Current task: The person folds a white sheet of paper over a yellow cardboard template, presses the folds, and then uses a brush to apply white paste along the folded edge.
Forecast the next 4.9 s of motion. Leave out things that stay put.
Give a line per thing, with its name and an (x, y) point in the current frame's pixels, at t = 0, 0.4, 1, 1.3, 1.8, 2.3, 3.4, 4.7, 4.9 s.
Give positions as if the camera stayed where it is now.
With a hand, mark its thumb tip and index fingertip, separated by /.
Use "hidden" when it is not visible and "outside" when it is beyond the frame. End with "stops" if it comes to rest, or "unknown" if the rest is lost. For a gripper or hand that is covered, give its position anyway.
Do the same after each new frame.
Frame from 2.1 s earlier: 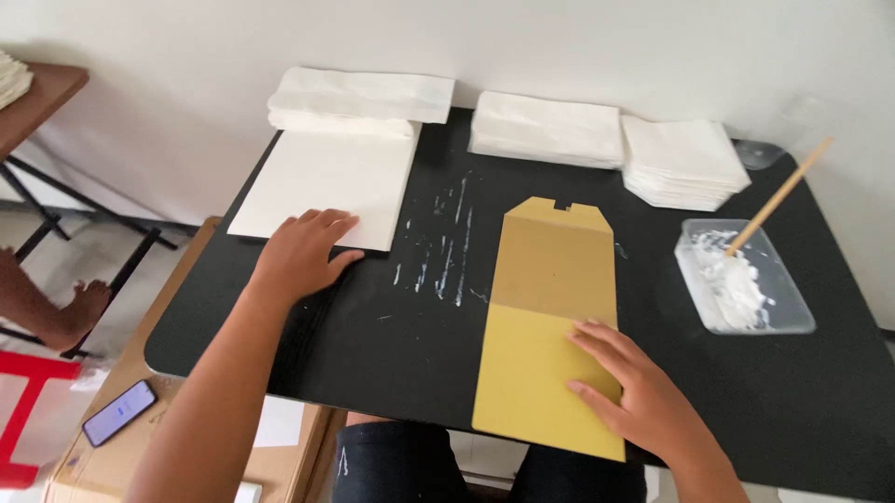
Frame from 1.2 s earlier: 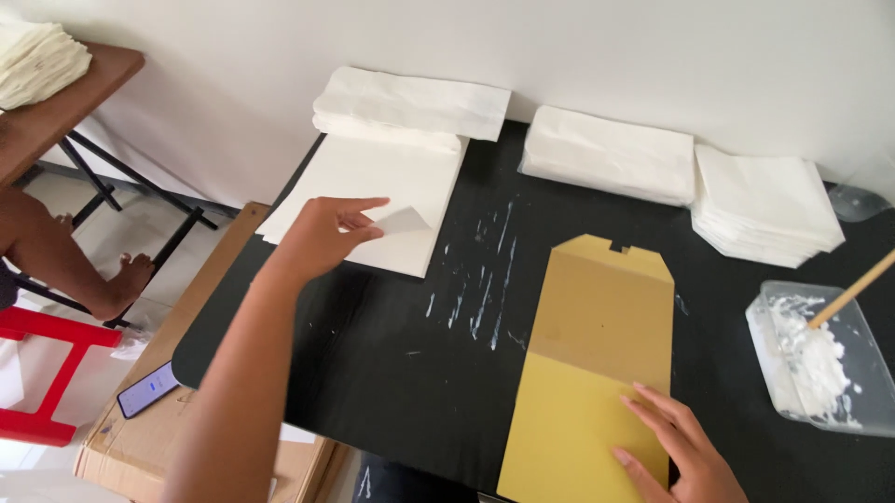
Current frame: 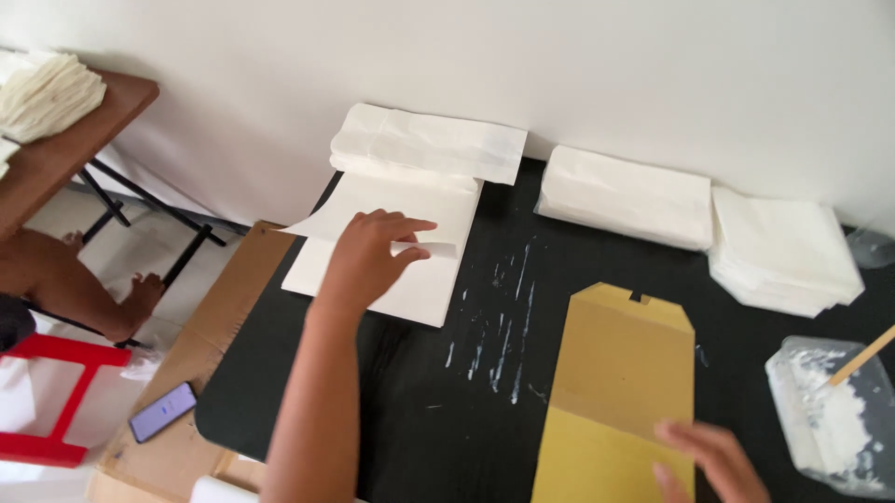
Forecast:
white sheet of paper: (392, 203) (392, 220) (377, 215) (376, 213) (368, 195) (327, 212) (539, 368) (592, 312) (614, 328)
stack of long white paper bags: (427, 147) (427, 147) (427, 147) (421, 140) (416, 128) (421, 141) (473, 183) stops
left hand: (424, 250)/(435, 228) (413, 283)/(420, 254) (398, 284)/(412, 248) (399, 277)/(411, 245) (358, 245)/(397, 228) (295, 255)/(330, 229) (635, 343)/(701, 237) (519, 197)/(506, 196) (517, 223)/(493, 207)
right hand: (662, 461)/(662, 429) (496, 256)/(491, 216) (453, 184)/(431, 170) (446, 179)/(446, 178) (441, 133)/(429, 130) (444, 178)/(426, 143) unknown

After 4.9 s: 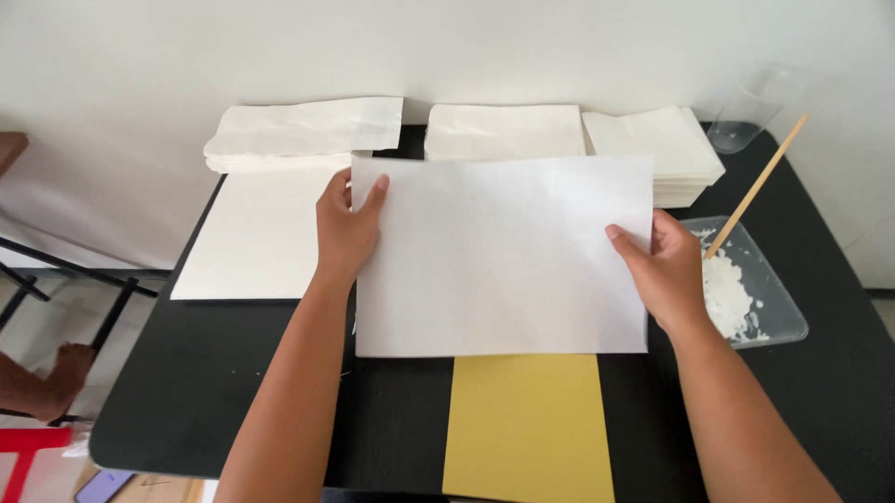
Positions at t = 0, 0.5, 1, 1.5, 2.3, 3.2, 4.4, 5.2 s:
white sheet of paper: (502, 257) (601, 198) (619, 197) (615, 197) (624, 195) (634, 192) (549, 240) (485, 259)
yellow cardboard template: (526, 374) (526, 374) (526, 374) (526, 374) (526, 374) (526, 374) (526, 356) hidden
left hand: (382, 177)/(364, 170) (378, 217)/(389, 192) (416, 281)/(399, 246) (405, 282)/(402, 259) (409, 266)/(406, 253) (399, 212)/(418, 214) (458, 445)/(508, 422) unknown
right hand: (604, 231)/(615, 220) (727, 200)/(740, 198) (756, 204)/(793, 181) (751, 202)/(774, 182) (757, 203)/(777, 190) (770, 203)/(792, 191) (694, 230)/(714, 198) (604, 242)/(625, 194)

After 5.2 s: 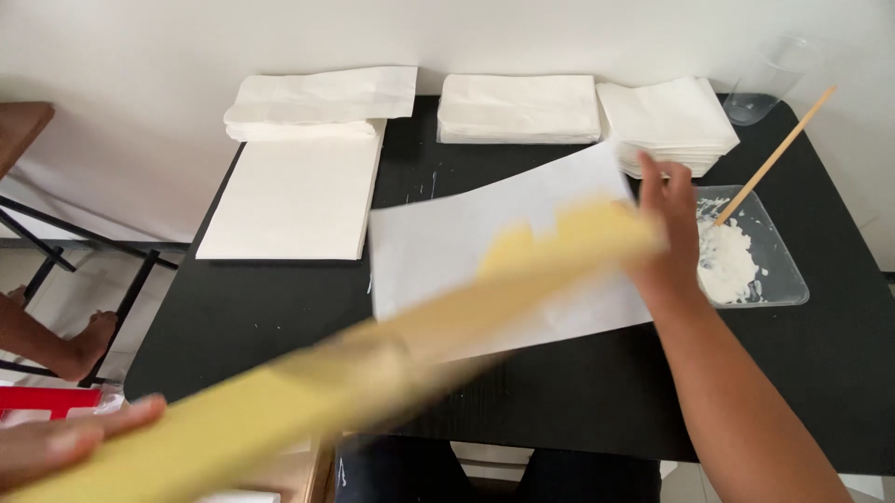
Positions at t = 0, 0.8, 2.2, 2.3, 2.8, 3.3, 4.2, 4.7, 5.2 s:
white sheet of paper: (496, 224) (565, 287) (514, 230) stops
yellow cardboard template: hidden (462, 260) (521, 286) (521, 286) (522, 285) (520, 286) (524, 284) (526, 289) (526, 291)
right hand: (614, 206)/(637, 157) (557, 242)/(562, 200) (587, 219)/(581, 193) (590, 218)/(582, 191) stops

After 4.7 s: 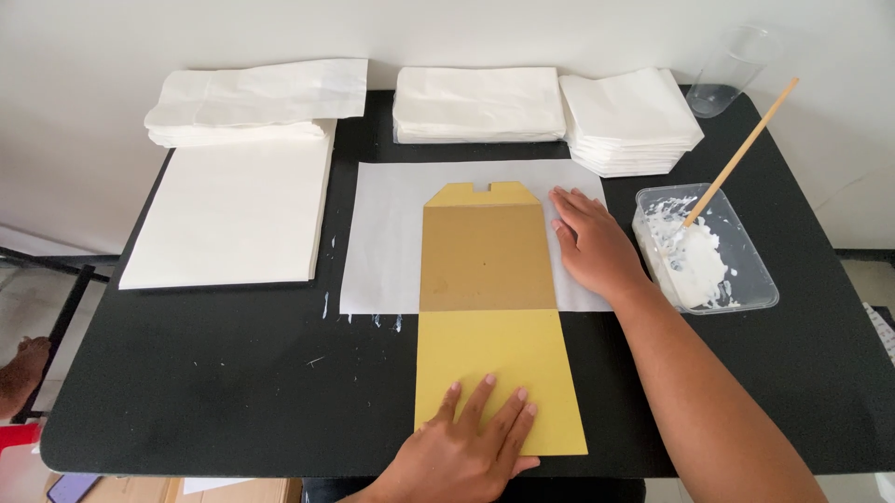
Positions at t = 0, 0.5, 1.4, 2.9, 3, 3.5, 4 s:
left hand: (540, 464)/(529, 408) (537, 470)/(526, 415) (526, 467)/(519, 424) (511, 304)/(488, 218) (511, 304)/(489, 217) (512, 306)/(497, 214) (512, 303)/(497, 215)
right hand: (560, 223)/(551, 193) (559, 223)/(552, 193) (560, 223)/(551, 192) (545, 227)/(547, 192) (542, 232)/(547, 197) (549, 229)/(575, 187) (550, 233)/(574, 198)

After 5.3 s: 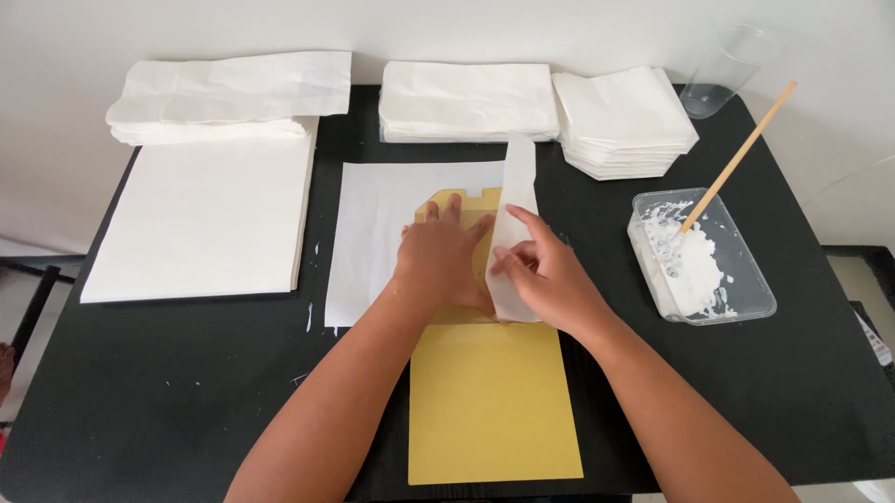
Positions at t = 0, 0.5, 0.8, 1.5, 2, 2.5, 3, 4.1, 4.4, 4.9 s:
left hand: (498, 314)/(491, 219) (508, 317)/(489, 219) (503, 318)/(488, 220) (504, 316)/(486, 218) (494, 319)/(486, 221) (497, 314)/(481, 200) (502, 310)/(509, 232) (471, 317)/(491, 286) (497, 311)/(496, 272) (530, 242)/(514, 190)
right hand: (501, 255)/(509, 204) (560, 209)/(586, 182) (585, 209)/(605, 174) (578, 221)/(585, 189) (487, 226)/(502, 182) (504, 255)/(503, 216) (494, 355)/(503, 301) (502, 385)/(541, 308) (502, 386)/(532, 315) (503, 385)/(536, 315)

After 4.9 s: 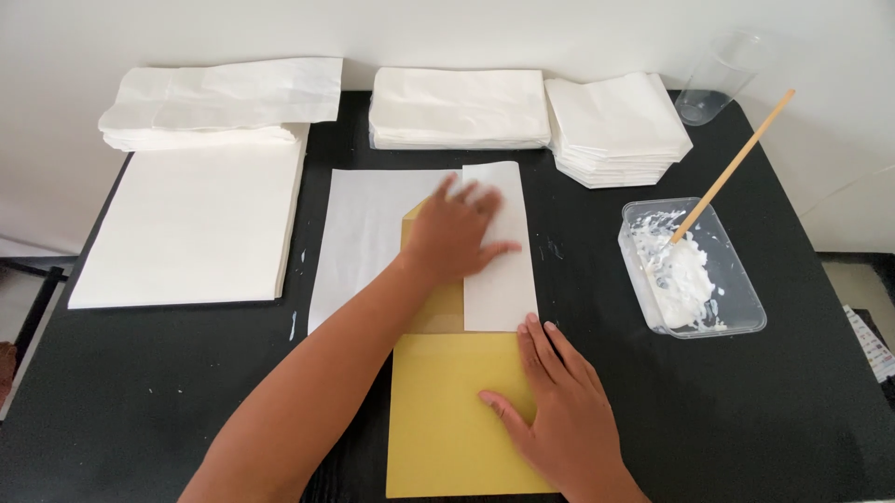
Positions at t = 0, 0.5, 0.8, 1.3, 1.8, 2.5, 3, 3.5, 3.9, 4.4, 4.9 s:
left hand: (518, 251)/(503, 198) (526, 278)/(533, 222) (530, 236)/(526, 184) (538, 291)/(556, 241) (525, 206)/(533, 174) (535, 219)/(536, 180) (524, 310)/(541, 264) (421, 311)/(415, 311) (309, 352)/(307, 275) (318, 326)/(303, 272) (338, 296)/(352, 248)

